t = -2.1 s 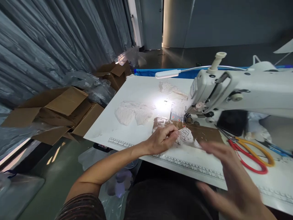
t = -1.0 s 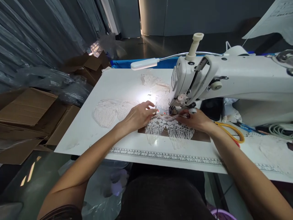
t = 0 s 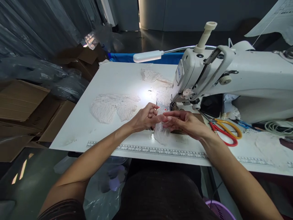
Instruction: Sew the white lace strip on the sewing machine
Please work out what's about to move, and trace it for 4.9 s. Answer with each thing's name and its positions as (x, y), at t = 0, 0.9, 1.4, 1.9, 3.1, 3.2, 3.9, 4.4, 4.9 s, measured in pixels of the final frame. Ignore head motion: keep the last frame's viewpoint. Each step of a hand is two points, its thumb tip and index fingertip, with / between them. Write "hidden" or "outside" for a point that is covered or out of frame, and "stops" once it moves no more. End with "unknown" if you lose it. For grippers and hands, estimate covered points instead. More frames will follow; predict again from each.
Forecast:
white lace strip: (161, 127) (160, 121) (160, 121) (160, 121) (160, 122) (160, 122) (163, 123) (165, 123) (162, 121)
left hand: (164, 118)/(161, 111) (159, 116)/(152, 105) (158, 118)/(151, 105) (159, 119)/(153, 107) (158, 118)/(153, 107) (158, 118)/(152, 105) (167, 121)/(168, 115) (166, 120)/(167, 116) (161, 133)/(158, 135)
right hand: (168, 118)/(165, 116) (175, 121)/(167, 116) (178, 119)/(170, 113) (178, 122)/(169, 119) (175, 128)/(167, 124) stops

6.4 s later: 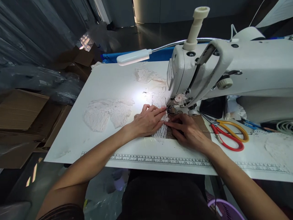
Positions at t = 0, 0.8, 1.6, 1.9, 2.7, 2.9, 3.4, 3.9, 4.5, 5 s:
white lace strip: (160, 125) (161, 124) (162, 124) (162, 124) (163, 120) (160, 117) (162, 118) (161, 118) (162, 114) (161, 114)
left hand: (164, 121)/(167, 114) (164, 122)/(168, 115) (165, 122)/(168, 119) (165, 122)/(168, 117) (165, 116)/(165, 110) (161, 103)/(161, 99) (164, 126)/(164, 121) (166, 125)/(164, 124) (163, 123)/(165, 123) (165, 127)/(164, 128)
right hand: (173, 130)/(164, 125) (174, 129)/(164, 125) (173, 129)/(164, 124) (173, 127)/(165, 122) (173, 122)/(167, 116) (180, 124)/(174, 113) (193, 134)/(185, 124) (170, 129)/(168, 122) (169, 137)/(163, 130) (175, 133)/(168, 130)

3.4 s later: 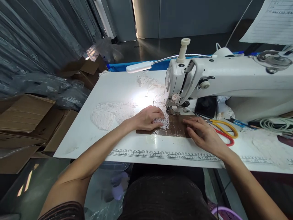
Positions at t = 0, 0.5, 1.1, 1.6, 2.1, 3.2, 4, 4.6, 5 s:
white lace strip: (162, 117) (161, 117) (161, 114) (161, 114) (161, 114) (161, 114) (161, 115) (161, 111) (160, 109)
left hand: (163, 124)/(164, 120) (165, 122)/(164, 122) (163, 122)/(165, 122) (164, 125)/(164, 126) (163, 124)/(164, 123) (163, 125)/(163, 127) (164, 126)/(161, 127) (160, 132)/(164, 129) (161, 132)/(164, 127)
right hand: (189, 130)/(182, 122) (169, 126)/(167, 121) (168, 134)/(163, 128) (173, 130)/(167, 128) (172, 132)/(164, 125) (172, 122)/(166, 118) (173, 125)/(165, 121) (173, 125)/(166, 120) (173, 122)/(166, 118)

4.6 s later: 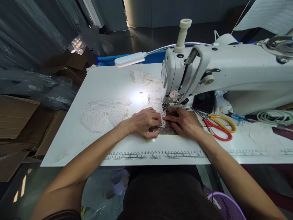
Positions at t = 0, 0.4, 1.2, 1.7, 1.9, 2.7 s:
white lace strip: (157, 109) (156, 107) (155, 104) (153, 101) (153, 100) (153, 98)
left hand: (158, 131)/(161, 128) (159, 131)/(161, 126) (161, 129)/(163, 119) (160, 125)/(164, 114) (161, 125)/(164, 113) (162, 124)/(164, 110)
right hand: (171, 123)/(163, 118) (170, 120)/(163, 115) (170, 119)/(163, 113) (170, 119)/(164, 113) (170, 119)/(164, 113) (173, 115)/(170, 112)

